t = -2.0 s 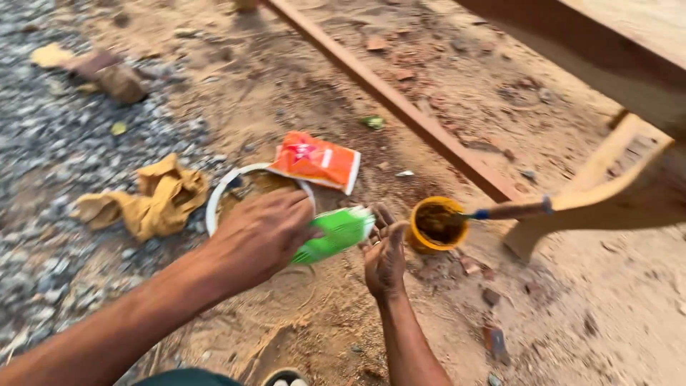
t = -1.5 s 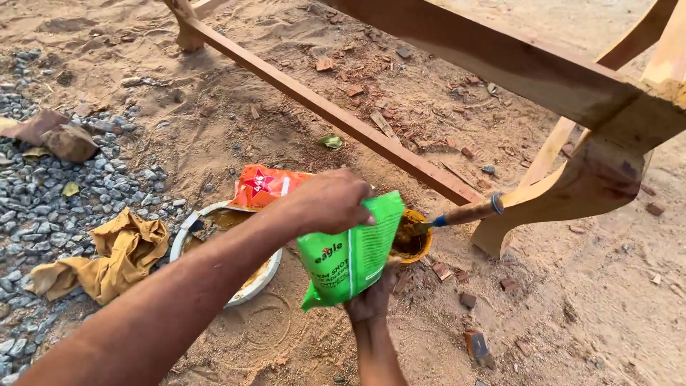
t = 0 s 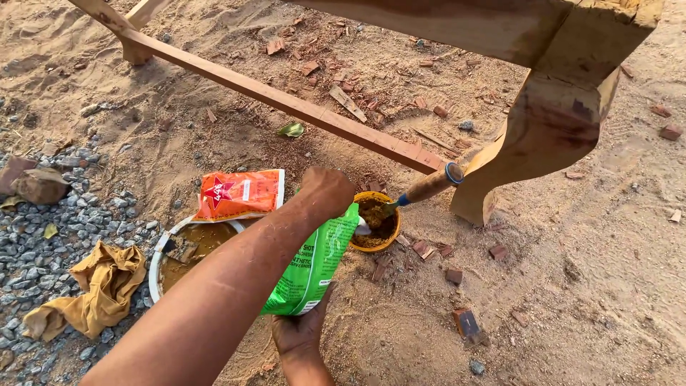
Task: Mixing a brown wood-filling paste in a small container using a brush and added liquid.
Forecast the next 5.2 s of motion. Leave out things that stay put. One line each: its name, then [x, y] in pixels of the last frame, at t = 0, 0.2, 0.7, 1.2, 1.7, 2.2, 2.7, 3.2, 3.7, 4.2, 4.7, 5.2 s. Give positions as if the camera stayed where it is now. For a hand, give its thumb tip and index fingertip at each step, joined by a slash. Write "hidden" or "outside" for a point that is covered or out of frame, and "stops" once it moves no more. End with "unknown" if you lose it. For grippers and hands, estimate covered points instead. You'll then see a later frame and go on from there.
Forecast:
green adhesive pouch: [313, 266] [313, 266] [311, 264] [309, 258] [312, 257] [305, 259] [303, 264] [303, 260] [312, 253] [299, 256] [3, 248] outside
left hand: [337, 203]/[331, 200] [336, 208]/[331, 204] [337, 216]/[328, 206] [332, 209]/[317, 201] [337, 205]/[317, 203] [335, 207]/[314, 204] [331, 212]/[316, 208] [323, 211]/[303, 212] [314, 215]/[301, 216] [278, 228]/[265, 226] outside outside
right hand: [332, 283]/[308, 268] [333, 282]/[310, 268] [336, 282]/[312, 267] [343, 279]/[319, 264] [349, 280]/[321, 262] [341, 280]/[316, 264] [333, 286]/[306, 271] [340, 281]/[315, 266] [365, 280]/[335, 252] [389, 285]/[357, 253] [380, 261]/[358, 255] [376, 253]/[355, 252]

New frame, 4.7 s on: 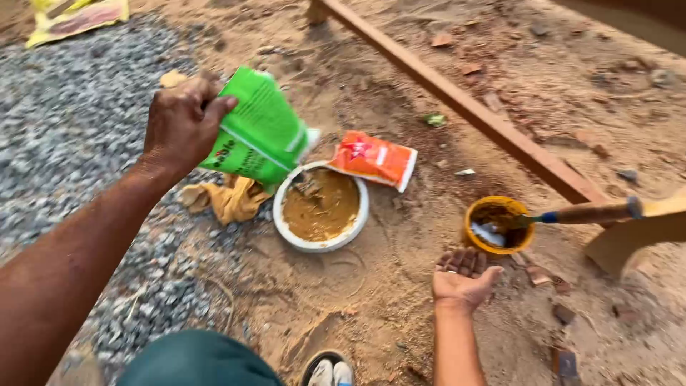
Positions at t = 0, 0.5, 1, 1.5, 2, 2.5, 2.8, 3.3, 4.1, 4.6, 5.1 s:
green adhesive pouch: [257, 129] [142, 243] [122, 263] [71, 286] [60, 336] [49, 344] [79, 345] [86, 341] [84, 348] [132, 334] hidden
wooden-handled mixing tool with blue trim: [568, 216] [568, 216] [568, 216] [568, 216] [568, 216] [568, 216] [568, 216] [568, 216] [568, 216] [568, 216] [580, 229]
left hand: [231, 98]/[223, 107] [133, 215]/[127, 226] [128, 249]/[117, 257] [100, 268]/[92, 269] [78, 331]/[77, 333] [97, 327]/[93, 335] [98, 330]/[96, 339] [94, 332]/[91, 338] [92, 338]/[80, 338] unknown
right hand: [504, 270]/[481, 255] [501, 262]/[480, 251] [494, 259]/[473, 251] [503, 255]/[482, 251] [491, 255]/[471, 251] [492, 253]/[472, 249] [499, 254]/[478, 250] [494, 249]/[474, 247] [487, 253]/[466, 253] [403, 221]/[399, 227] [595, 240]/[607, 211]

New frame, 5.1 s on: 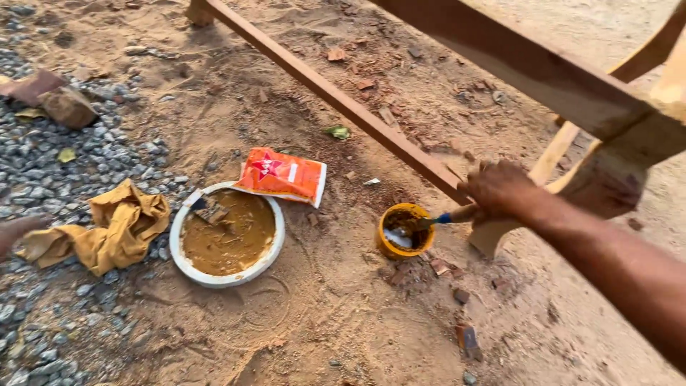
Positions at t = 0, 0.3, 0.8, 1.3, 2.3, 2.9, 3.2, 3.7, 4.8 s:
wooden-handled mixing tool with blue trim: [450, 218] [439, 205] [407, 168] [414, 165] [404, 174] [411, 181] [399, 182] [413, 177] [400, 170]
small yellow container: [405, 232] [405, 232] [403, 216] [405, 219] [396, 217] [399, 215] [394, 218] [400, 214] [392, 217]
right hand: [466, 227]/[470, 204] [450, 208]/[453, 199] [399, 178]/[406, 168] [409, 147]/[415, 156] [407, 154]/[411, 163] [404, 168]/[411, 176] [399, 164]/[405, 175] [410, 161]/[418, 169] [417, 140]/[419, 160]

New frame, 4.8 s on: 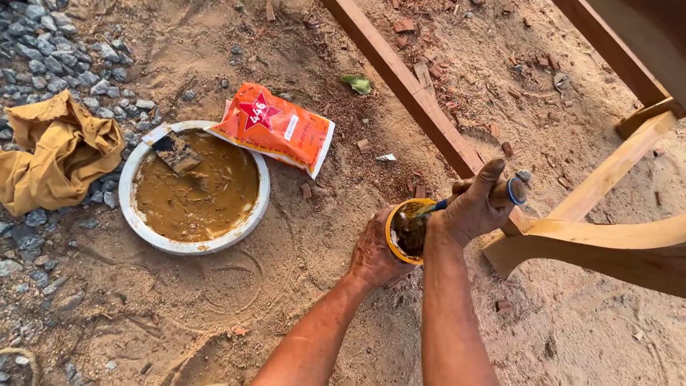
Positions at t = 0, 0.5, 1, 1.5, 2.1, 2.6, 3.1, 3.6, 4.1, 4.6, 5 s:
wooden-handled mixing tool with blue trim: [461, 200] [451, 227] [456, 209] [465, 222] [453, 218] [472, 208] [476, 246] [451, 267] [426, 249] [446, 270] [477, 289]
small yellow container: [411, 231] [416, 228] [417, 227] [420, 228] [417, 231] [419, 228] [421, 225] [423, 226] [426, 225] [424, 234] [426, 231]
right hand: [499, 163]/[486, 188] [489, 193]/[471, 212] [465, 176]/[473, 194] [492, 248]/[465, 220] [479, 208]/[440, 213] [481, 210]/[473, 201] [475, 241]/[497, 262] [446, 250]/[435, 280] [431, 239]/[404, 247] [469, 256]/[461, 253] [481, 279]/[474, 293]

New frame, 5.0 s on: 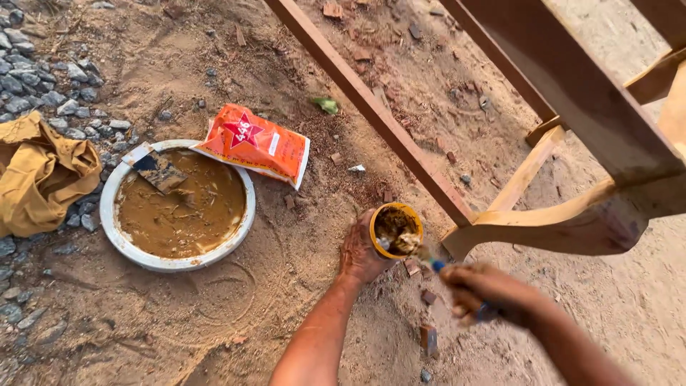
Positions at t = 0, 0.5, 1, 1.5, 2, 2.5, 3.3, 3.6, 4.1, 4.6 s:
wooden-handled mixing tool with blue trim: [446, 273] [430, 230] [397, 212] [427, 246] [415, 214] [419, 198] [441, 239] [443, 258] [433, 274] [438, 240]
left hand: [401, 260]/[375, 211] [401, 259]/[382, 210] [405, 260]/[382, 205] [405, 259]/[385, 205] [409, 253]/[389, 204] [405, 257]/[389, 209] [408, 263]/[384, 209] stops
right hand: [449, 264]/[443, 277] [435, 232]/[443, 241] [400, 214]/[405, 214] [451, 244]/[433, 242] [442, 210]/[427, 214] [442, 192]/[412, 198] [443, 232]/[464, 246] [450, 250]/[444, 278] [447, 268]/[424, 285] [448, 261]/[449, 248]

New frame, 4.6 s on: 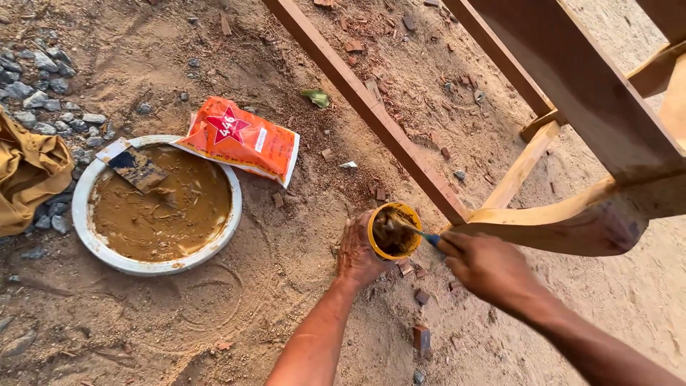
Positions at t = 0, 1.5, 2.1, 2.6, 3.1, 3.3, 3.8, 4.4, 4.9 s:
wooden-handled mixing tool with blue trim: [435, 241] [426, 250] [422, 220] [434, 244] [433, 203] [445, 224] [434, 255] [409, 226] [435, 226]
right hand: [446, 263]/[446, 250] [435, 251]/[443, 263] [440, 220]/[421, 215] [438, 238]/[444, 247] [453, 193]/[426, 196] [449, 223]/[455, 222] [435, 246]/[440, 270] [401, 215]/[382, 220] [448, 207]/[411, 212]

